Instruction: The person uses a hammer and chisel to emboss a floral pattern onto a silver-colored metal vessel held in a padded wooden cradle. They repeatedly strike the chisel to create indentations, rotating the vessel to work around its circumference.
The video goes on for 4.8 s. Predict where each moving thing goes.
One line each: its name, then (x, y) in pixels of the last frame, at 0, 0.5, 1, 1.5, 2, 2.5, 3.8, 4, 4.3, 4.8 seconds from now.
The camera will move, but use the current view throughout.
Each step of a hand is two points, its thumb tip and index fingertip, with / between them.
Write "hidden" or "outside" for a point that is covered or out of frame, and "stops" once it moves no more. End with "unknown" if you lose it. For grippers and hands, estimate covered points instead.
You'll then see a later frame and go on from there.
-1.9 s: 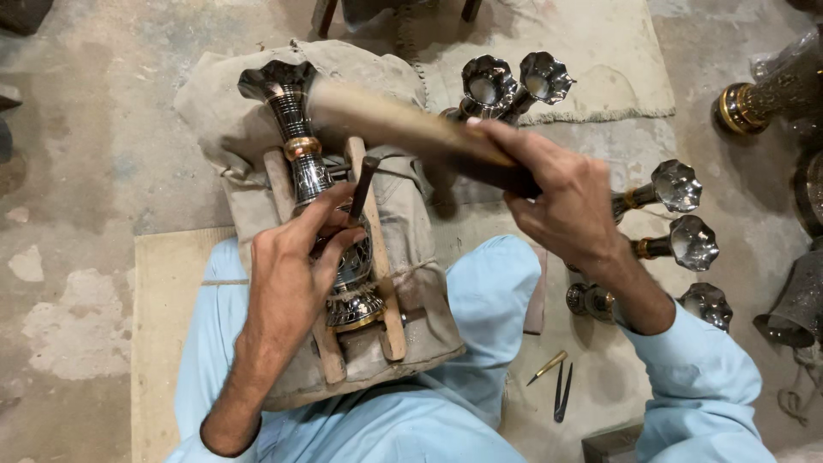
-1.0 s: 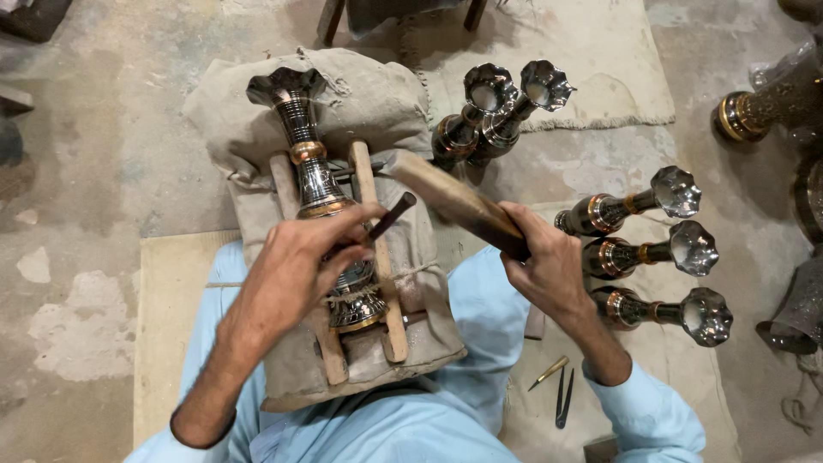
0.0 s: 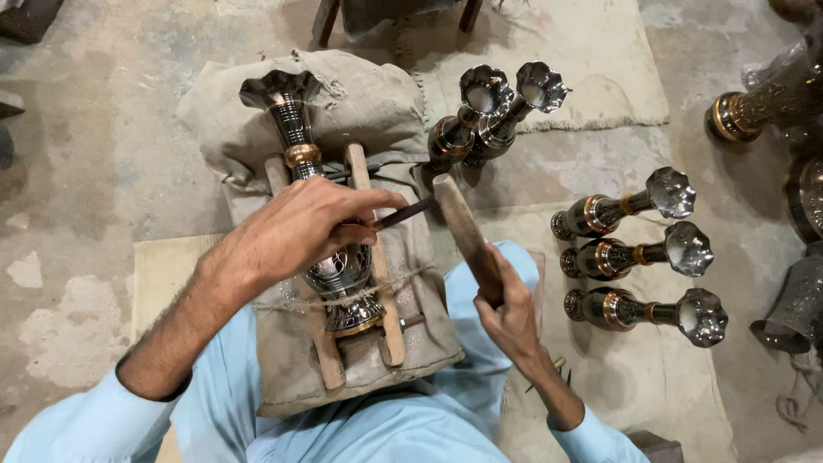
wooden mallet stick: (472, 247) (497, 244) (521, 169) (444, 89) (369, 99) (443, 151) (451, 137) (455, 143) (441, 135) (462, 162)
dark metal chisel: (399, 216) (404, 220) (387, 200) (345, 189) (313, 209) (307, 216) (328, 206) (337, 205) (337, 197) (339, 194)
left hand: (374, 241)/(399, 202) (371, 242)/(400, 204) (366, 231)/(383, 181) (345, 228)/(334, 184) (341, 233)/(303, 201) (341, 229)/(301, 205) (345, 231)/(313, 195) (341, 237)/(322, 191) (344, 235)/(325, 189) (347, 228)/(331, 180)
right hand: (484, 295)/(492, 242) (499, 274)/(517, 239) (511, 225)/(534, 168) (515, 156)/(502, 81) (486, 135)/(421, 45) (490, 167)/(434, 122) (502, 136)/(442, 89) (505, 150)/(455, 104) (514, 152)/(471, 94) (527, 186)/(488, 133)

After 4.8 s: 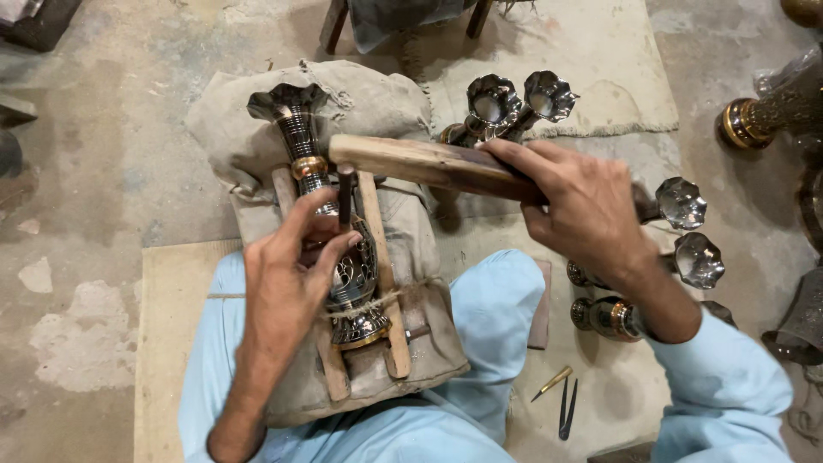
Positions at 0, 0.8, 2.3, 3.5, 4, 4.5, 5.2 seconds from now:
wooden mallet stick: (469, 171) (528, 255) (501, 283) (472, 164) (471, 149) (481, 232) (564, 246)
dark metal chisel: (345, 202) (411, 241) (420, 265) (371, 204) (337, 204) (383, 208) (409, 239)
left hand: (353, 236)/(337, 188) (375, 262)/(408, 225) (385, 252)/(432, 243) (360, 243)/(360, 193) (351, 241)/(325, 190) (366, 246)/(379, 192) (362, 259)/(411, 222)
right hand: (534, 195)/(496, 143) (508, 276)/(534, 250) (489, 301)/(508, 275) (539, 191)/(504, 138) (541, 169)/(482, 113) (524, 261)/(494, 208) (520, 267)/(531, 252)

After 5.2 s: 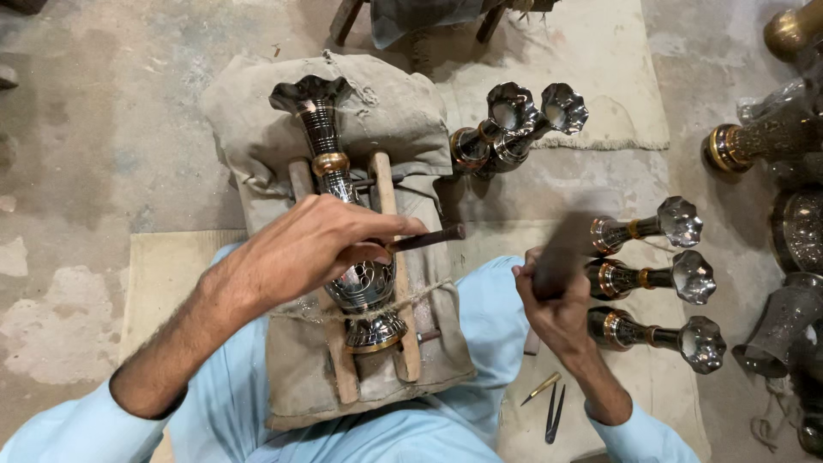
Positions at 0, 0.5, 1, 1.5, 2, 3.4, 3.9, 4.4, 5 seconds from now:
wooden mallet stick: (563, 251) (492, 244) (525, 256) (506, 260) (513, 228) (448, 55) (449, 51) (483, 221) (510, 166)
dark metal chisel: (422, 239) (417, 225) (423, 245) (422, 250) (410, 215) (347, 185) (329, 187) (391, 193) (389, 198)
left hand: (372, 257)/(425, 222) (389, 249)/(424, 204) (385, 261)/(426, 235) (380, 257)/(423, 235) (383, 246)/(414, 203) (359, 227)/(337, 181) (351, 232)/(325, 185) (373, 235)/(387, 178) (368, 237)/(382, 187)
right hand: (518, 270)/(531, 255) (495, 292)/(509, 248) (520, 294)/(540, 251) (523, 288)/(531, 253) (532, 264)/(544, 219) (504, 107)/(474, 28) (517, 121)/(476, 26) (535, 250)/(501, 205) (550, 206)/(546, 139)

